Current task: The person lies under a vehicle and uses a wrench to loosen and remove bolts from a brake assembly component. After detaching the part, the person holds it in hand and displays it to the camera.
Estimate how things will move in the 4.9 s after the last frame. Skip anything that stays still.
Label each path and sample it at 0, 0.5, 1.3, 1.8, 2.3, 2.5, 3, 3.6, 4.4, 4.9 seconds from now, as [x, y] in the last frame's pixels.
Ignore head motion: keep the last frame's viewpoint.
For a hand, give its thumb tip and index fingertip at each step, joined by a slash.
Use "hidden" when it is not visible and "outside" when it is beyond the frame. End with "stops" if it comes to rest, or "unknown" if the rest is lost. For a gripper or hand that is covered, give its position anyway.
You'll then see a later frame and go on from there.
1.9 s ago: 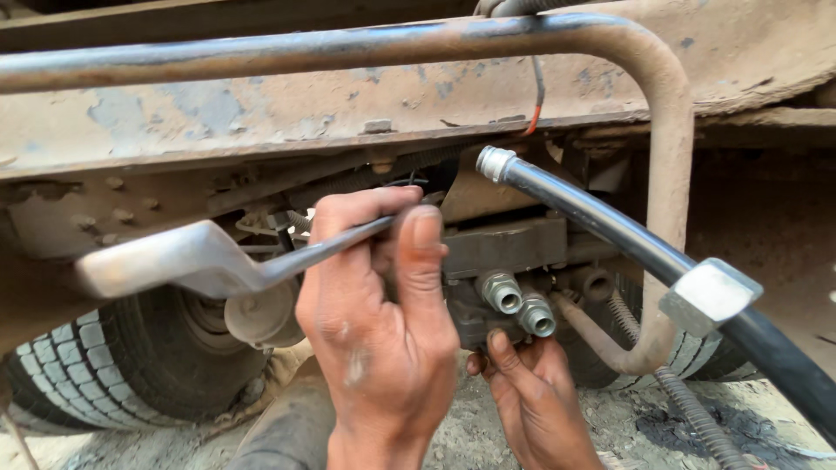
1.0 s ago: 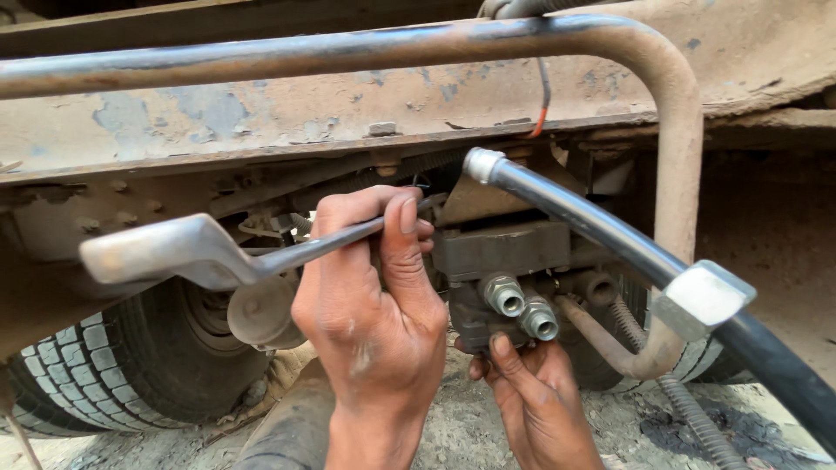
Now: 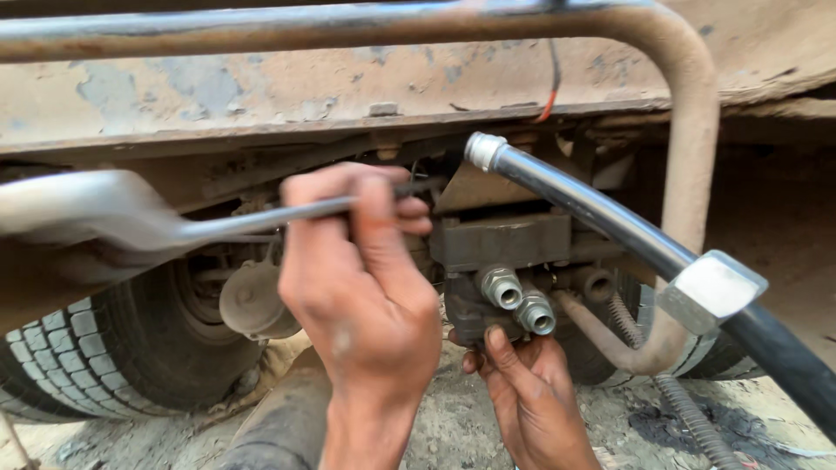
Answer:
silver offset ring wrench: [242, 223] [238, 205] [311, 213] [478, 349] [239, 191] [243, 212] [272, 214] [311, 246] [293, 207] [242, 258]
dark brake valve with two silver fittings: [503, 277] [501, 277] [500, 277] [522, 270] [500, 278] [506, 279] [503, 277] [507, 277] [499, 275] [499, 277]
left hand: [355, 173]/[370, 178] [271, 175]/[322, 183] [290, 202]/[328, 199] [454, 249]/[454, 237] [289, 175]/[326, 183] [341, 170]/[363, 189] [284, 192]/[319, 190] [404, 182]/[407, 187] [292, 197]/[323, 190] [358, 184]/[379, 184]

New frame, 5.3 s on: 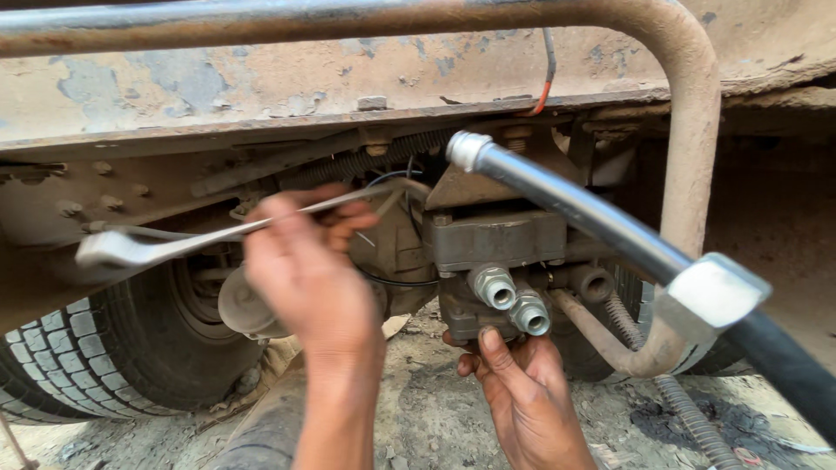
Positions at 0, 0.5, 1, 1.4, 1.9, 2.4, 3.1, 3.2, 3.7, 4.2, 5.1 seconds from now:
silver offset ring wrench: [255, 225] [267, 191] [271, 238] [243, 217] [261, 204] [237, 222] [255, 203] [265, 201] [253, 187] [246, 221] [216, 229]
left hand: [277, 200]/[323, 203] [272, 168]/[315, 180] [383, 170]/[383, 172] [268, 194]/[309, 193] [267, 151]/[314, 162] [280, 202]/[307, 198] [271, 189]/[307, 189] [273, 177]/[312, 178] [377, 171]/[379, 181] [270, 204]/[305, 197] [247, 190]/[291, 187]

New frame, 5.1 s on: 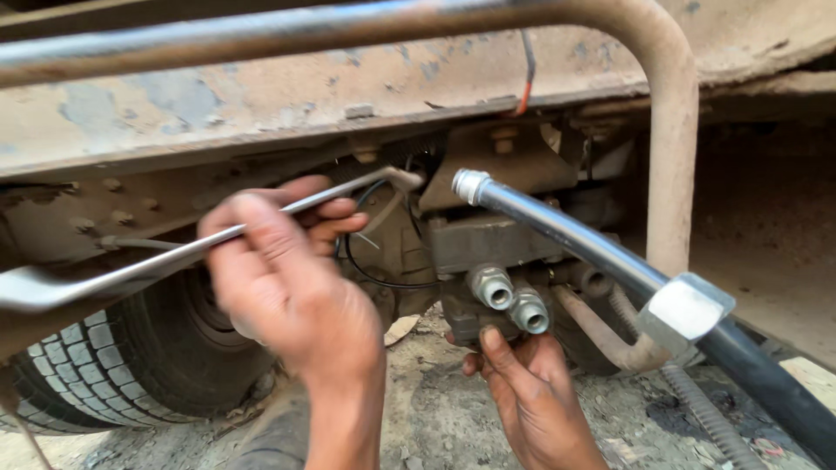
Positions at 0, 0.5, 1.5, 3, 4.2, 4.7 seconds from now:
silver offset ring wrench: [216, 239] [226, 213] [223, 249] [331, 219] [240, 204] [246, 218]
left hand: [243, 201]/[287, 195] [288, 154]/[323, 169] [342, 167]/[351, 169] [316, 212]/[340, 196] [273, 177]/[308, 178] [277, 180]/[315, 189]

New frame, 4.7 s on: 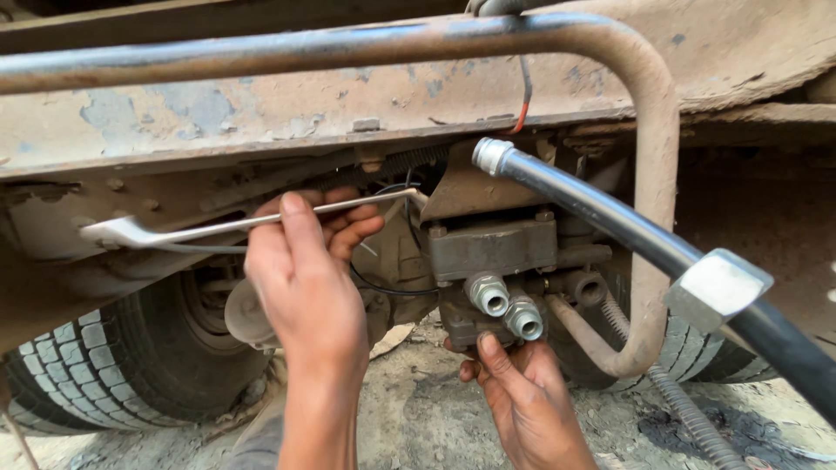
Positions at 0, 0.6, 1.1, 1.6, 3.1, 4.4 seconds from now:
silver offset ring wrench: [255, 222] [293, 195] [279, 206] [208, 249] [336, 210] [263, 195]
dark brake valve with two silver fittings: [491, 282] [495, 280] [501, 279] [503, 279] [508, 277] [501, 280]
left hand: [286, 187]/[321, 196] [297, 176]/[341, 172] [298, 174]/[333, 190] [275, 208]/[299, 200] [331, 196]/[362, 193] [293, 169]/[337, 182]
right hand: [491, 333]/[480, 315] [493, 331]/[482, 314] [497, 331]/[478, 313] [509, 329]/[500, 310] [509, 332]/[495, 310] [499, 333]/[485, 316]

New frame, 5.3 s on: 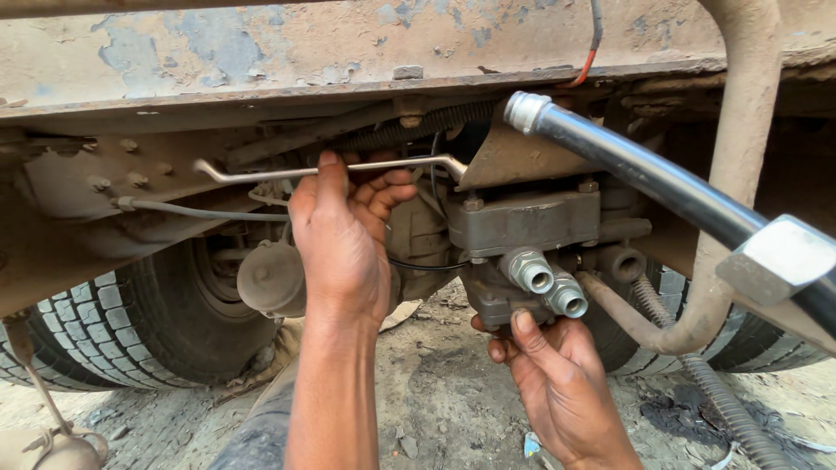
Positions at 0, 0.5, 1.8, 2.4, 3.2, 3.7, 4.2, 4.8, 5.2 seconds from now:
silver offset ring wrench: [329, 168] [334, 149] [253, 200] [322, 173] [247, 185] [251, 169] [257, 179] [245, 187] [251, 180]
left hand: [328, 163]/[364, 164] [451, 127]/[448, 138] [348, 172]/[371, 170] [315, 161]/[353, 165] [339, 147]/[362, 149] [355, 144]/[386, 149] [307, 173]/[344, 172] [332, 178]/[353, 173] [338, 155]/[369, 155]

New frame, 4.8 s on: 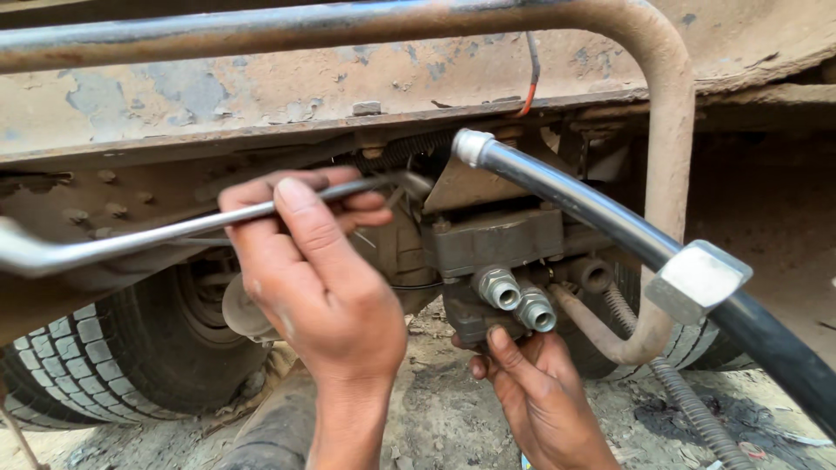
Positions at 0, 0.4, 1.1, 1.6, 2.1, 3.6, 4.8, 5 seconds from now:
dark brake valve with two silver fittings: [498, 274] [500, 275] [498, 277] [487, 276] [481, 271] [464, 279] [478, 280] [485, 267]
left hand: [301, 207]/[324, 201] [307, 185]/[339, 182] [434, 363]/[420, 361] [411, 212]/[421, 183] [411, 189]/[416, 166] [653, 420]/[647, 411] [343, 287]/[346, 270] [339, 289]/[339, 269]
right hand: [501, 331]/[486, 311] [500, 325]/[486, 303] [498, 332]/[488, 311] [493, 326]/[486, 312] [487, 328]/[484, 313] [471, 333]/[484, 309] [480, 310]/[500, 286] [480, 307]/[499, 286]

